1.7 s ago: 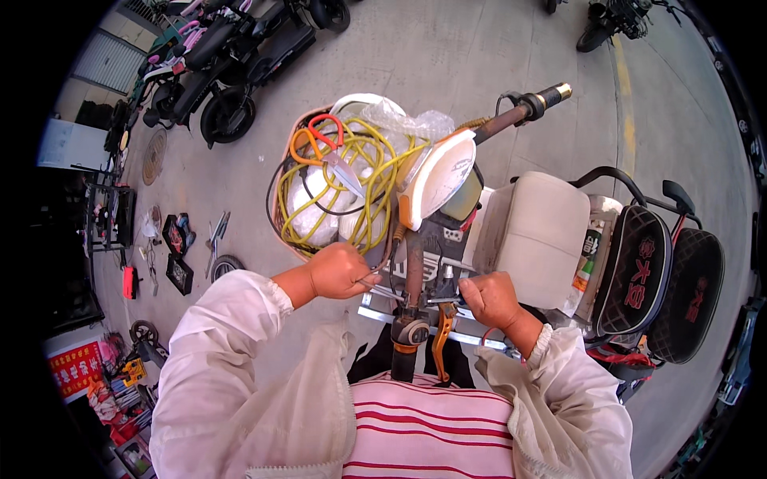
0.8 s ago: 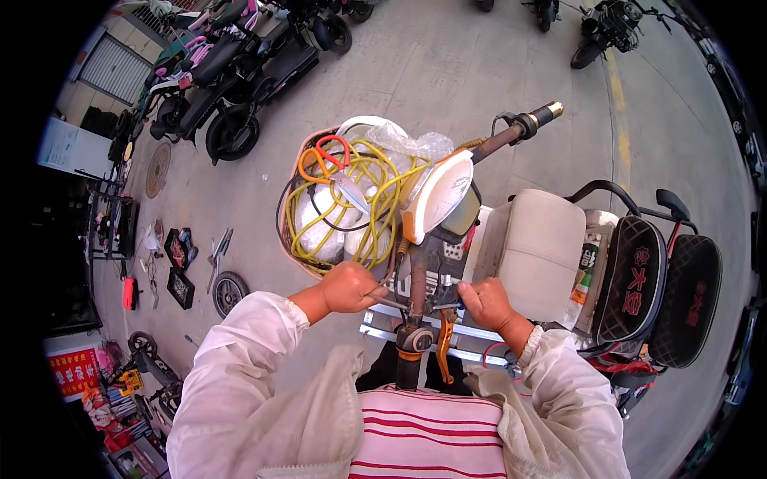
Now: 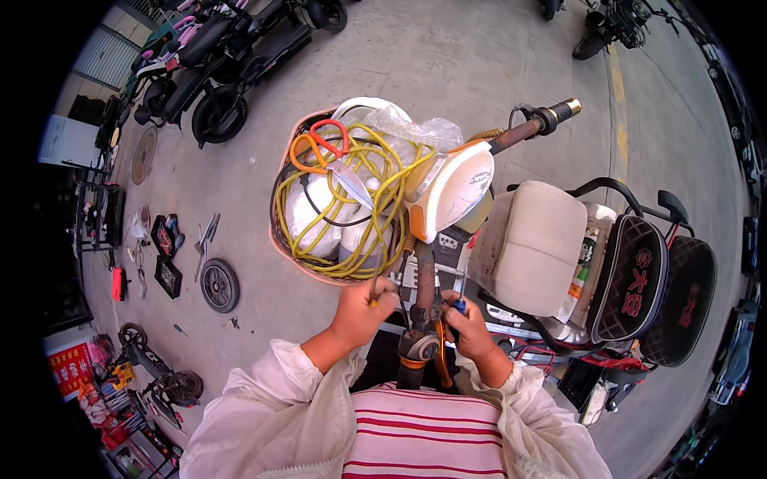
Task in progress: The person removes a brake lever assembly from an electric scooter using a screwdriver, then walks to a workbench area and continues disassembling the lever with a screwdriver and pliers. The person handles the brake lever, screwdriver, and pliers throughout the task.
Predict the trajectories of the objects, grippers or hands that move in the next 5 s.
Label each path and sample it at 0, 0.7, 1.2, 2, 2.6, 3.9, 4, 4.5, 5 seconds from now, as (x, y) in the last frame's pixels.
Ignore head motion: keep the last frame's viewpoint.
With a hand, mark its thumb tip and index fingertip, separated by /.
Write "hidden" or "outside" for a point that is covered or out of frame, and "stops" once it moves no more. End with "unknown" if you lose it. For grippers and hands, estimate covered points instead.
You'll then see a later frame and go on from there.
gold and black brake lever assembly: (441, 328) (447, 325) (433, 319) (408, 321) (410, 312) (417, 313) (414, 316) (339, 348) (296, 442)
blue-handled screwdriver: (459, 307) (464, 305) (445, 292) (430, 356) (461, 314) (464, 300) (464, 305) (435, 378) (331, 442)
yellow T-handle hex key: (374, 297) (385, 284) (388, 294) hidden hidden hidden hidden hidden hidden
left hand: (399, 296)/(391, 300) (398, 305)/(406, 286) (395, 302)/(402, 306) (418, 346)/(425, 337) (427, 318)/(417, 310) (425, 322)/(419, 320) (421, 328)/(415, 329) (349, 364)/(354, 366) (323, 449)/(315, 431)
right hand: (448, 307)/(435, 298) (442, 300)/(441, 314) (433, 286)/(424, 295) (430, 325)/(415, 330) (447, 310)/(440, 297) (449, 287)/(442, 295) (450, 295)/(442, 305) (429, 371)/(426, 371) (314, 442)/(310, 441)

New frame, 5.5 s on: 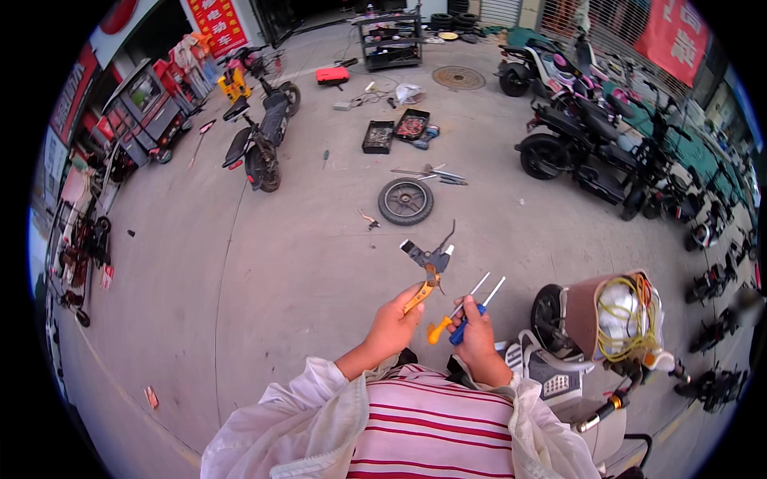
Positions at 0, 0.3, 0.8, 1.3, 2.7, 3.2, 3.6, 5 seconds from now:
gold and black brake lever assembly: (429, 273) (363, 224) (337, 165) (370, 114) (392, 60) (389, 79) (366, 110) (248, 147)
blue-handled screwdriver: (470, 320) (460, 273) (500, 213) (522, 147) (516, 98) (488, 91) (461, 97) (355, 154)
yellow T-handle hex key: (442, 327) (433, 284) (482, 218) (508, 151) (507, 102) (483, 97) (459, 106) (356, 160)
left hand: (424, 308)/(424, 288) (359, 246)/(360, 242) (337, 177)/(346, 183) (371, 121)/(380, 126) (398, 62)/(398, 64) (400, 79)/(388, 81) (375, 109)/(368, 112) (254, 145)/(252, 148)
right hand: (470, 296)/(458, 303) (468, 246)/(456, 254) (507, 195)/(498, 198) (527, 134)/(520, 137) (516, 90)/(513, 92) (481, 82)/(480, 85) (451, 89)/(452, 92) (348, 159)/(358, 164)

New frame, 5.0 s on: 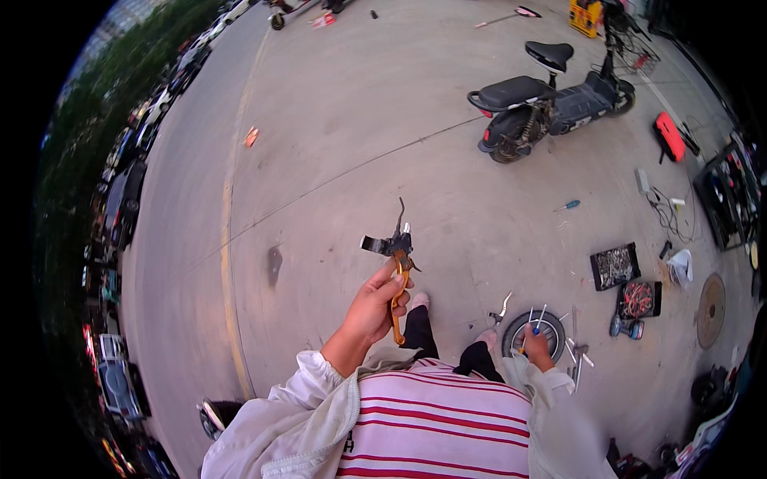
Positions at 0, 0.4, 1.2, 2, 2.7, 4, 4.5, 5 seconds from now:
gold and black brake lever assembly: (400, 259) (401, 207) (439, 296) (440, 355) (443, 404) (405, 455) outside outside
blue-handled screwdriver: (536, 329) (513, 344) (467, 348) (462, 417) (452, 437) outside outside outside
yellow T-handle hex key: (526, 336) (494, 357) (473, 324) (428, 410) (417, 423) hidden outside outside
left hand: (403, 276)/(409, 261) (393, 213)/(408, 213) (421, 310)/(451, 305) (427, 370)/(451, 367) (433, 417)/(455, 413) (387, 464)/(413, 465) outside outside
right hand: (525, 324)/(520, 340) (507, 335)/(497, 346) (440, 322)/(449, 314) (463, 397)/(462, 368) (470, 430)/(461, 394) (358, 475)/(363, 470) outside outside

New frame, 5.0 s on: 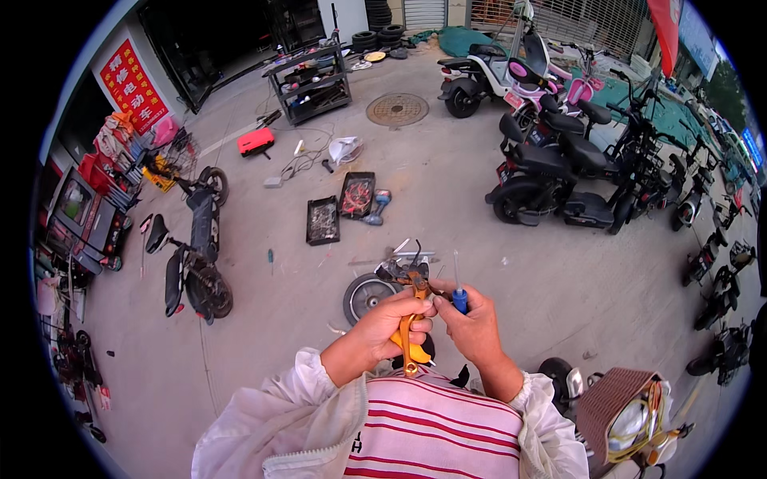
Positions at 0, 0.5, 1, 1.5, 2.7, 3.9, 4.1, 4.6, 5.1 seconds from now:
gold and black brake lever assembly: (418, 289) (443, 125) (448, 73) (403, 44) (334, 27) (286, 38) (285, 37) (295, 33) (316, 26)
blue-handled screwdriver: (460, 299) (479, 157) (476, 89) (458, 65) (376, 32) hidden hidden hidden hidden
yellow T-handle hex key: (411, 347) (450, 167) (464, 93) (451, 64) (371, 34) hidden hidden hidden hidden
purple T-handle hex key: hidden hidden hidden hidden (280, 62) (280, 62) (279, 63) (281, 45) (318, 15)
left hand: (427, 300)/(433, 292) (458, 133)/(457, 124) (458, 72)/(458, 73) (409, 44)/(409, 43) (333, 27)/(335, 27) (285, 34)/(281, 44) (282, 32)/(281, 42) (290, 30)/(291, 37) (315, 23)/(311, 29)
right hand: (439, 298)/(436, 284) (469, 151)/(460, 158) (471, 87)/(463, 97) (452, 61)/(449, 71) (372, 32)/(369, 35) (300, 59)/(300, 58) (281, 68)/(280, 68) (282, 49)/(281, 51) (320, 20)/(318, 24)

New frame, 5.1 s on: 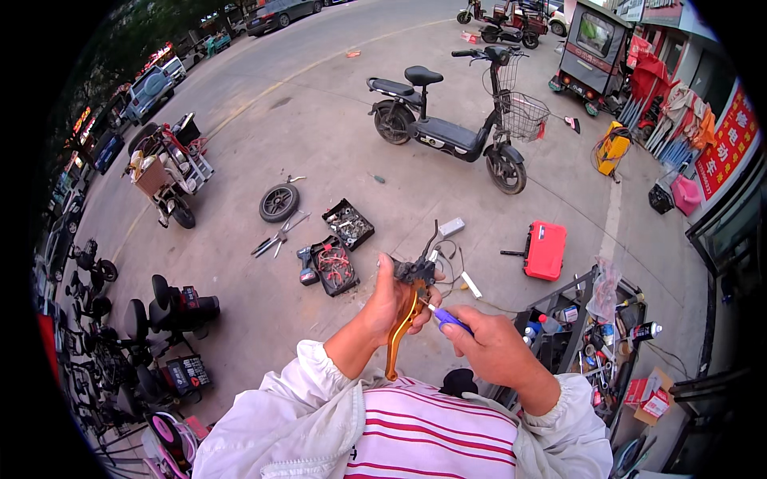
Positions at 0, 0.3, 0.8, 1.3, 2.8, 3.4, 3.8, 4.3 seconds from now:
gold and black brake lever assembly: (417, 287) (384, 290) (361, 297) (357, 297) (344, 303) (344, 309) (355, 328) (358, 320)
purple T-handle hex key: (451, 320) (419, 331) (395, 344) (390, 312) (396, 331) (382, 333) (390, 350) (386, 343)
left hand: (377, 250)/(441, 277) (349, 253)/(411, 278) (344, 285)/(384, 279) (341, 264)/(380, 284) (309, 277)/(363, 281) (322, 281)/(368, 291) (343, 328)/(375, 307) (354, 308)/(380, 307)
right hand: (448, 331)/(449, 321) (421, 338)/(425, 328) (399, 336)/(401, 348) (410, 323)/(405, 308) (398, 331)/(400, 313) (416, 330)/(399, 313) (391, 356)/(407, 355) (378, 349)/(397, 356)

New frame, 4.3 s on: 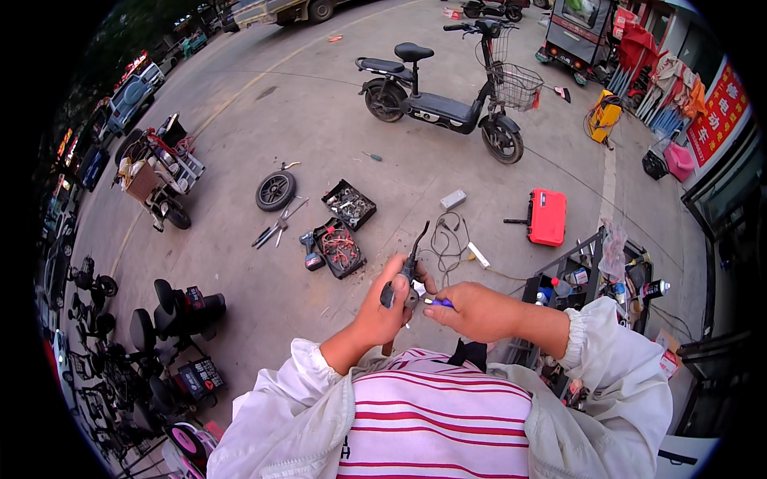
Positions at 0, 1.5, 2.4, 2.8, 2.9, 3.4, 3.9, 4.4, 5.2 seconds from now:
gold and black brake lever assembly: (405, 285) (411, 284) (391, 258) (394, 270) (394, 273) (388, 280) (384, 288) (390, 289) (378, 285)
purple T-handle hex key: (442, 304) (433, 302) (431, 261) (435, 277) (433, 277) (429, 288) (441, 294) (449, 292) (433, 290)
left hand: (403, 272)/(423, 270) (414, 259)/(418, 279) (380, 225)/(406, 252) (384, 237)/(410, 261) (384, 240)/(413, 266) (376, 250)/(407, 276) (367, 261)/(396, 267) (378, 279)/(404, 267) (355, 257)/(394, 266)
right hand: (428, 314)/(444, 320) (429, 301)/(439, 299) (436, 271)/(440, 260) (434, 284)/(447, 278) (433, 284)/(446, 277) (435, 300)/(445, 285) (452, 299)/(451, 289) (476, 287)/(460, 290) (440, 296)/(432, 283)

